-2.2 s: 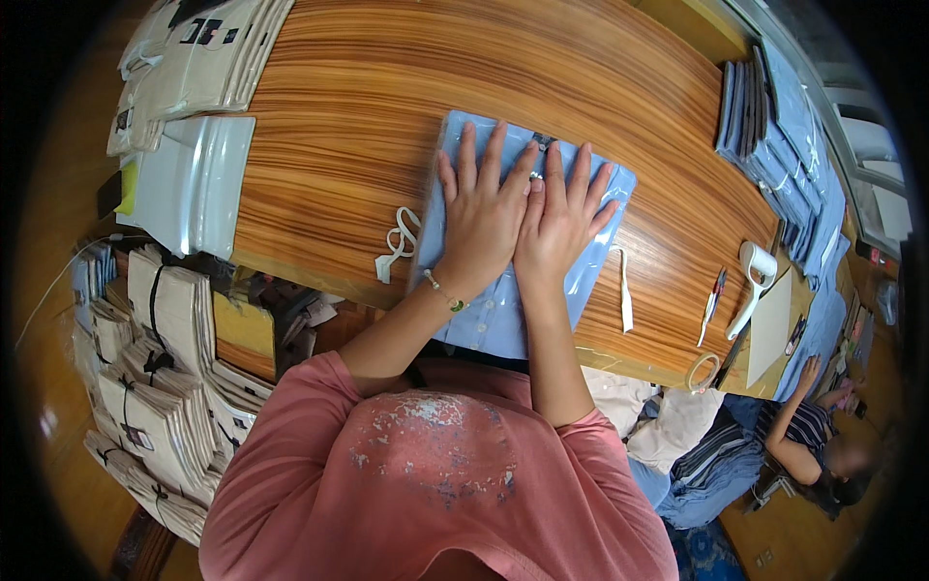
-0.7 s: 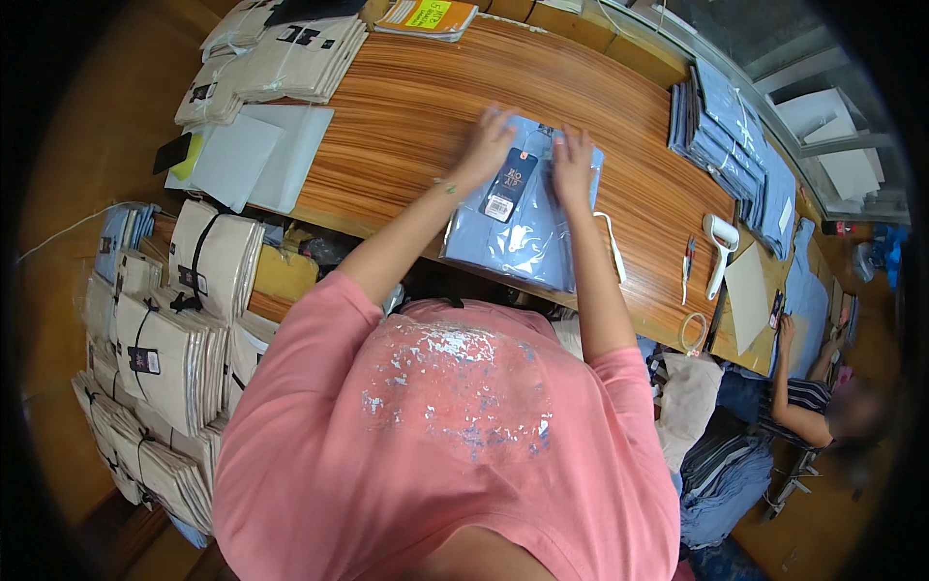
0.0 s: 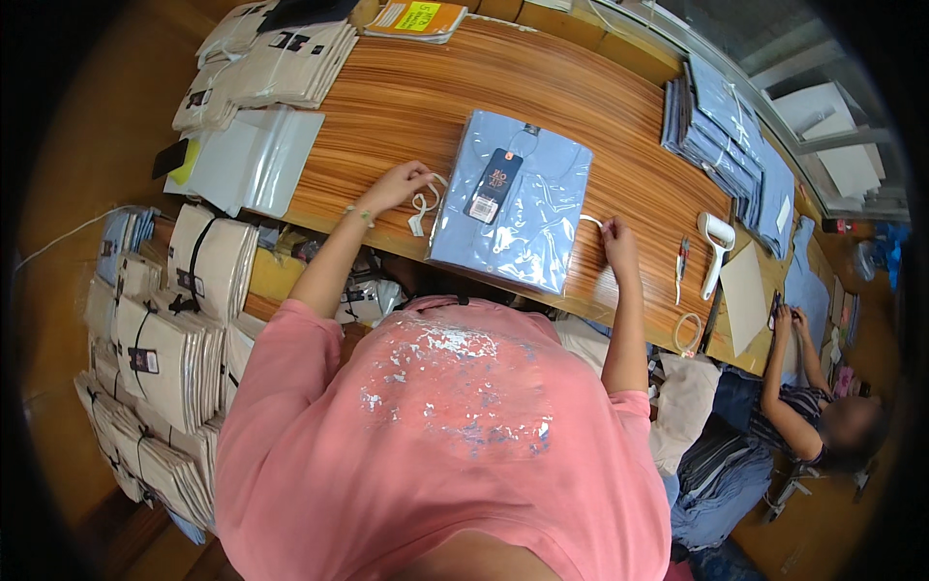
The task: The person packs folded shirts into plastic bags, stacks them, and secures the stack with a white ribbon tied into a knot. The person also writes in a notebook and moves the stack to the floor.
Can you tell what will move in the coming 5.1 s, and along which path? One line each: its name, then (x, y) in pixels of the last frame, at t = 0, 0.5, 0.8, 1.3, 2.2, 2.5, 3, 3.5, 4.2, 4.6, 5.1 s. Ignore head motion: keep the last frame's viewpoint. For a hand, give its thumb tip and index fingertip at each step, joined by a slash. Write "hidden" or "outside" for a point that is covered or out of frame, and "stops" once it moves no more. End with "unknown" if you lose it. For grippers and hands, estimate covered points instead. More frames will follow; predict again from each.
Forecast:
white ribbon: (431, 195) (434, 170) (428, 176) (422, 177) (476, 171) (478, 172) (495, 206) (506, 197) (515, 197) (529, 196) (552, 205)
left hand: (427, 181)/(422, 182) (420, 181)/(421, 174) (401, 170)/(403, 170) (367, 158)/(357, 169) (532, 214)/(529, 203) (532, 210)/(529, 196) (534, 209)/(546, 177) (544, 200)/(534, 199) (545, 200)/(533, 202) (536, 196)/(528, 188) (547, 162)/(544, 185)
right hand: (601, 225)/(602, 228) (596, 226)/(597, 227) (606, 229)/(608, 229) (632, 224)/(636, 231) (506, 184)/(505, 187) (514, 185)/(511, 189) (546, 192)/(539, 188) (546, 222)/(549, 217) (565, 209)/(568, 213) (574, 209)/(568, 224) (560, 220)/(559, 226)

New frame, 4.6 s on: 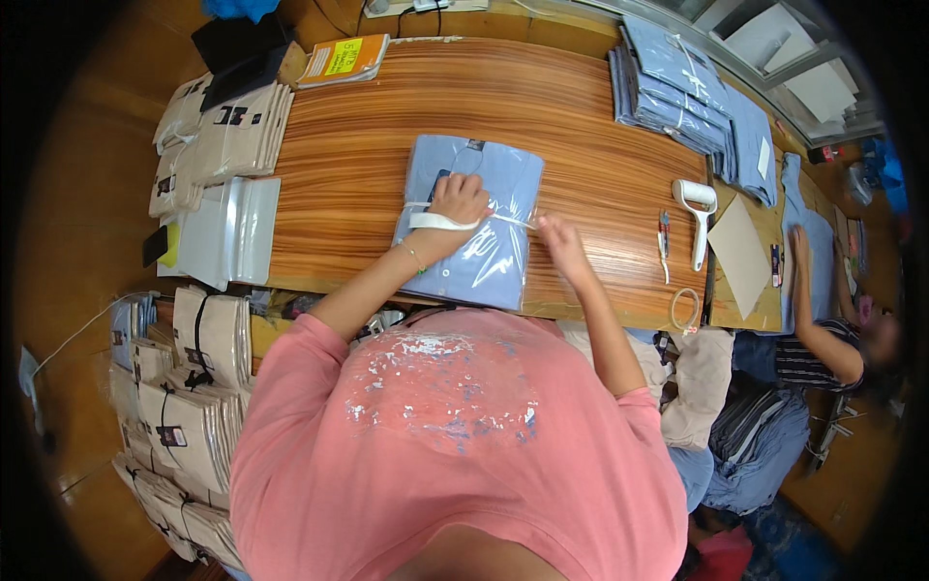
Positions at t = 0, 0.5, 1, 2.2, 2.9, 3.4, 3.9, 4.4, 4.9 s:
white ribbon: (479, 219) (502, 222) (497, 223) (449, 211) (450, 208) (440, 205) (453, 208) (450, 208) (509, 214)
left hand: (494, 213)/(485, 207) (493, 179)/(496, 202) (479, 170)/(480, 195) (515, 232)/(513, 229) (521, 219)/(512, 226) (517, 214)/(513, 217) (526, 224)/(531, 220) (519, 219)/(532, 214) (498, 221)/(508, 219)
right hand: (535, 218)/(533, 234) (526, 230)/(529, 236) (521, 233)/(522, 247) (525, 232)/(524, 246) (515, 239)/(520, 227) (515, 239)/(513, 249) (523, 218)/(515, 214) (524, 213)/(524, 208) (535, 213)/(538, 209)

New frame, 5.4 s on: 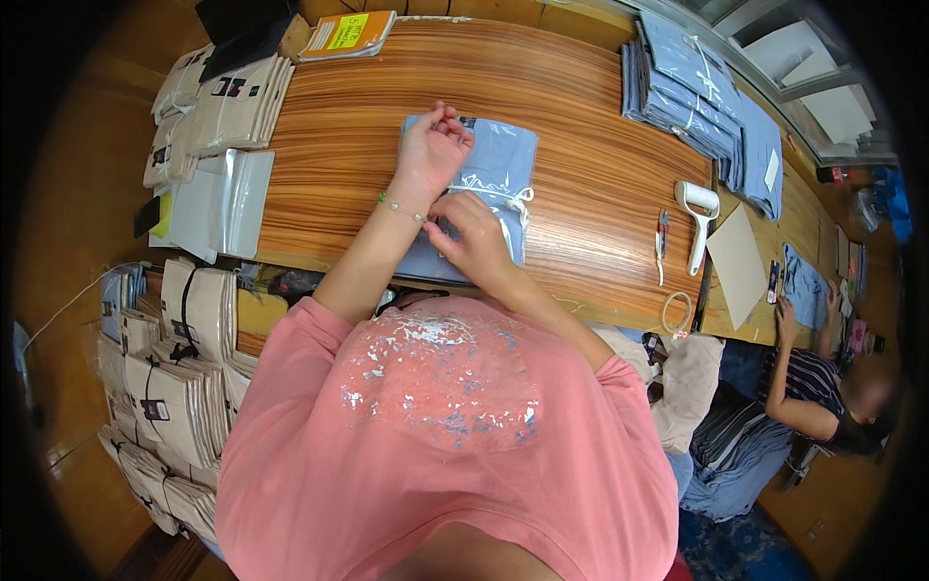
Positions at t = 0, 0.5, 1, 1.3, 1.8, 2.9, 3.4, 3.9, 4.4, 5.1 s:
red and white thread snips: (660, 241) (660, 241) (660, 241) (660, 241) (660, 241) (650, 236) (576, 242) (498, 254) (494, 249) (489, 251)
left hand: (443, 110)/(441, 107) (473, 126)/(474, 123) (441, 90)/(450, 89) (455, 100)/(462, 97) (468, 113)/(477, 112) (455, 282)/(469, 277) (492, 224)/(478, 221) (480, 232)/(470, 235) (484, 252)/(473, 254) (481, 256)/(469, 260)
right hand: (429, 227)/(434, 218) (421, 220)/(424, 216) (419, 219)/(427, 206) (425, 219)/(433, 215) (422, 220)/(427, 214) (647, 231)/(657, 223) (582, 223)/(577, 219) (498, 226)/(482, 245) (495, 224)/(484, 245) (494, 224)/(476, 236)

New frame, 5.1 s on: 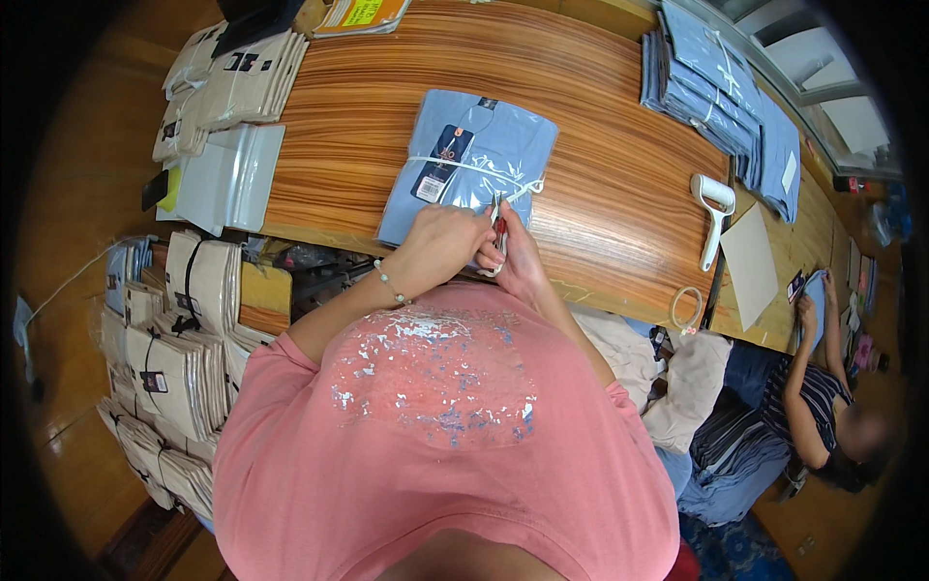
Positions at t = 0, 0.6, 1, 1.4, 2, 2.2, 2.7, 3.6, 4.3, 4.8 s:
stack of bagged blue shirts: (469, 171) (469, 171) (469, 171) (469, 171) (469, 171) (469, 171) (469, 171) (475, 178) (491, 148) (491, 158)
white ribbon: (491, 171) (493, 174) (493, 174) (514, 186) (513, 184) (506, 184) (493, 174) (519, 189) (482, 200) (486, 198)
red and white thread snips: (499, 229) (502, 229) (636, 223) (652, 225) stops
left hand: (491, 234)/(478, 238) (483, 235)/(473, 238) (427, 221)/(432, 180) (496, 196)/(499, 157) (497, 196)/(502, 161) (492, 195)/(495, 159) (476, 162)/(466, 123) (508, 212)/(515, 168) (425, 172)/(383, 112) (430, 169)/(418, 137)
right hand: (506, 203)/(487, 214) (508, 203)/(490, 214) (630, 215)/(640, 213) (553, 183)/(544, 178) (533, 195)/(533, 180) (524, 196)/(534, 180) (528, 191)/(527, 182) (538, 208)/(543, 200) (537, 194)/(574, 157) (528, 187)/(548, 162)

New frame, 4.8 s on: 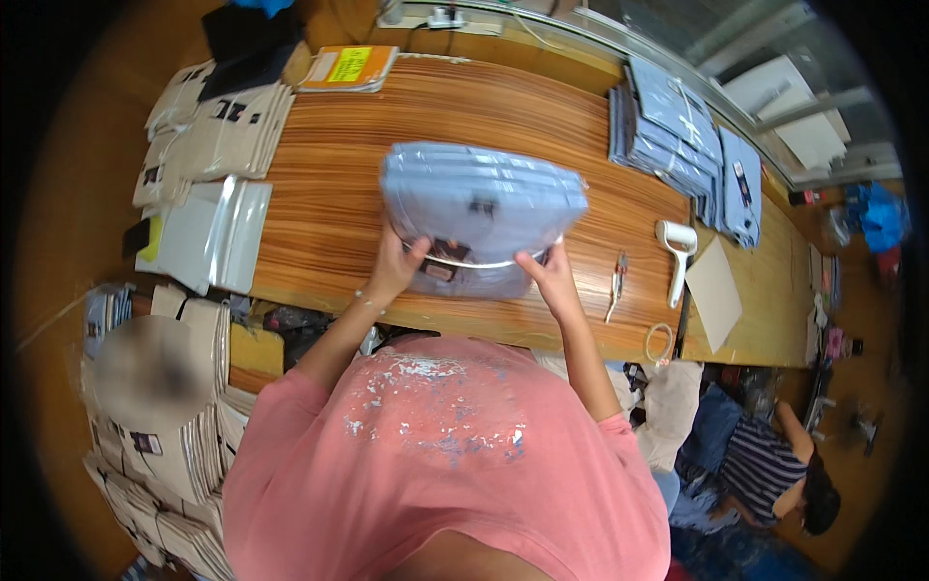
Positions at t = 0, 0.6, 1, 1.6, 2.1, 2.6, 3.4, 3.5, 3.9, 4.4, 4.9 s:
stack of bagged blue shirts: (478, 225) (494, 248) (564, 253) (577, 243) stops
white ribbon: (476, 264) (500, 247) (559, 242) (580, 234) stops
orange-covered notebook: (348, 68) (348, 68) (348, 68) (352, 69) (402, 196) (395, 208) stops
black-tipped pen: hidden hidden hidden hidden hidden (426, 220) (447, 204) (449, 202) (441, 182) stops
left hand: (427, 241)/(409, 205) (457, 223)/(440, 220) (455, 171)/(435, 149) (353, 92)/(360, 82) (360, 166)/(365, 156) (362, 238)/(354, 213) (409, 259)/(412, 232) stops
right hand: (514, 252)/(529, 226) (612, 284)/(638, 267) (554, 253)/(572, 226) (459, 266)/(462, 237) (450, 233)/(458, 212) (421, 234)/(440, 236) (428, 180)/(433, 175) (431, 177)/(437, 172) (412, 180)/(413, 177) (413, 187)/(413, 183) (412, 188)/(412, 185)

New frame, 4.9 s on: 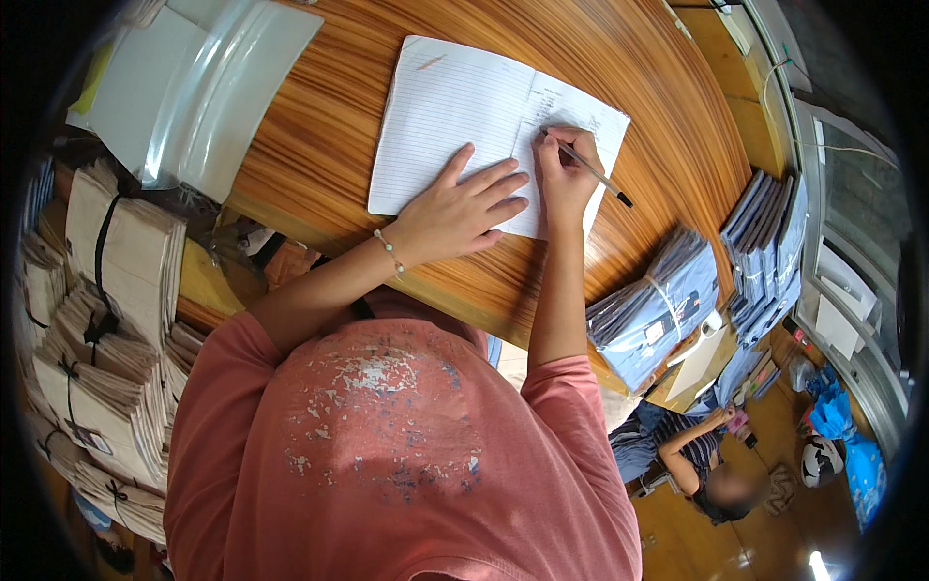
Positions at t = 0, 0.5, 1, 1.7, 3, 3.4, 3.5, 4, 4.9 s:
black-tipped pen: (586, 167) (585, 168) (586, 168) (607, 173) (621, 181) stops
right hand: (547, 138)/(550, 136) (550, 140)/(552, 137) (551, 139)/(553, 138) (568, 140)/(571, 138) (588, 152)/(591, 152) stops

